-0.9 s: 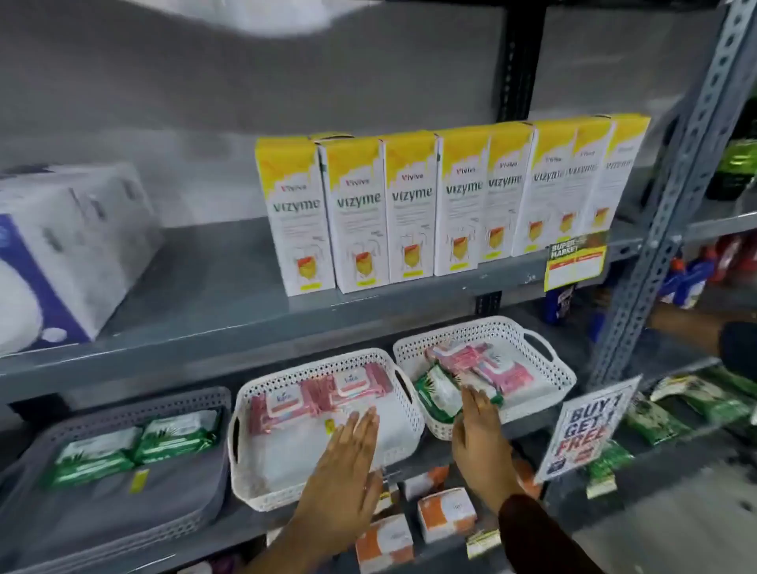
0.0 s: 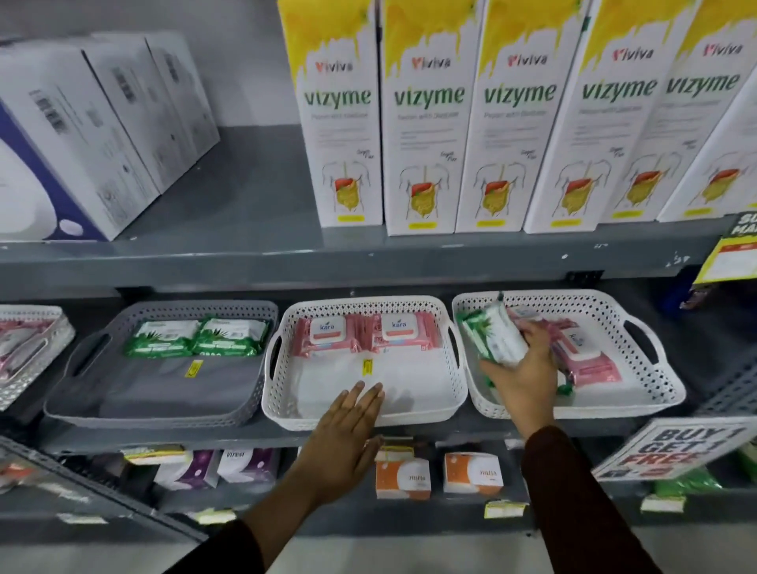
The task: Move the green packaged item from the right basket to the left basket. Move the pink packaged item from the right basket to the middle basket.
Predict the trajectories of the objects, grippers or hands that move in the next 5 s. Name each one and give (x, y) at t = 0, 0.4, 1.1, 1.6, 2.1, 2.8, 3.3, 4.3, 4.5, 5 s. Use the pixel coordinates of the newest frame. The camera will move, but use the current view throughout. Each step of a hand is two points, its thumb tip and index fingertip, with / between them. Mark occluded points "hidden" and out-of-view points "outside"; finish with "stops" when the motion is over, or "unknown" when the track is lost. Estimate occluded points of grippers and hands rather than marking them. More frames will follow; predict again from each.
green wipes pack: (496, 335) (313, 339) (203, 360) (225, 358) stops
green wipes pack: (562, 382) (562, 382) (562, 382) (562, 382) (504, 366) (376, 318) (151, 357) stops
pink Kara wipes pack: (529, 320) (529, 320) (529, 320) (529, 320) (529, 320) (529, 320) (529, 320) (516, 336) (515, 335) (413, 342)
left hand: (381, 434)/(381, 388) (276, 434)/(272, 389) (205, 427)/(198, 396) (392, 435)/(390, 395) (438, 434)/(432, 395) (196, 438)/(188, 401) (123, 444)/(129, 413) (384, 435)/(383, 400) (386, 441)/(381, 408) (387, 441)/(382, 411)
right hand: (480, 362)/(515, 325) (318, 375)/(325, 328) (227, 367)/(220, 355) (459, 356)/(464, 337) (507, 382)/(537, 363) (357, 337)/(383, 319) (158, 379)/(157, 361) (511, 347)/(539, 338) (509, 352)/(540, 331) (407, 365)/(413, 336)

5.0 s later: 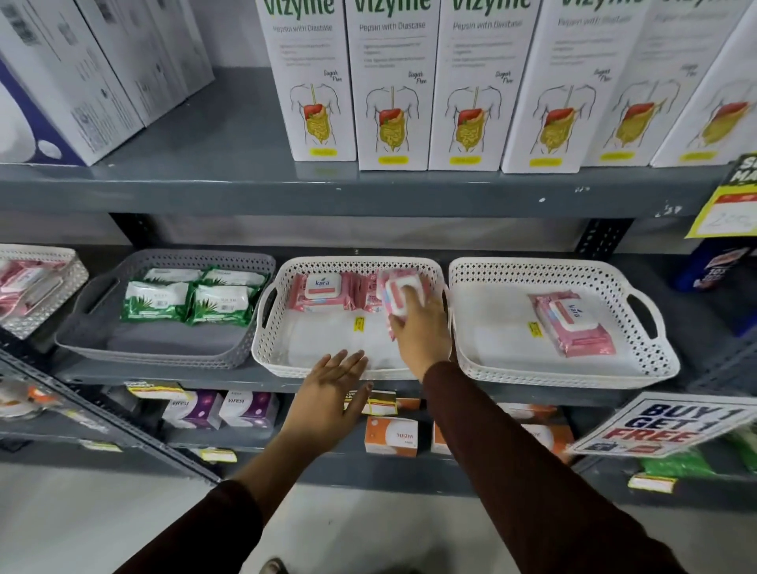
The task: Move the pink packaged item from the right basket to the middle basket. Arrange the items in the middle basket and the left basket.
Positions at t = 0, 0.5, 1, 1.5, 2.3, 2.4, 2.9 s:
pink Kara wipes pack: (405, 298) (405, 315) (405, 315) (405, 315) (386, 335) (382, 332) (389, 321)
pink Kara wipes pack: (571, 323) (576, 321) (527, 278) (321, 300) (325, 335) (322, 331) (334, 322)
left hand: (367, 386)/(365, 359) (365, 383)/(364, 361) (350, 386)/(351, 354) (298, 368)/(304, 356) (322, 314)/(332, 320) (325, 314)/(337, 317) (320, 312)/(326, 303)
right hand: (395, 318)/(404, 291) (529, 316)/(557, 304) (515, 291)/(539, 280) (321, 328)/(327, 300) (410, 337)/(379, 314) (408, 337)/(384, 317) (403, 337)/(390, 313)

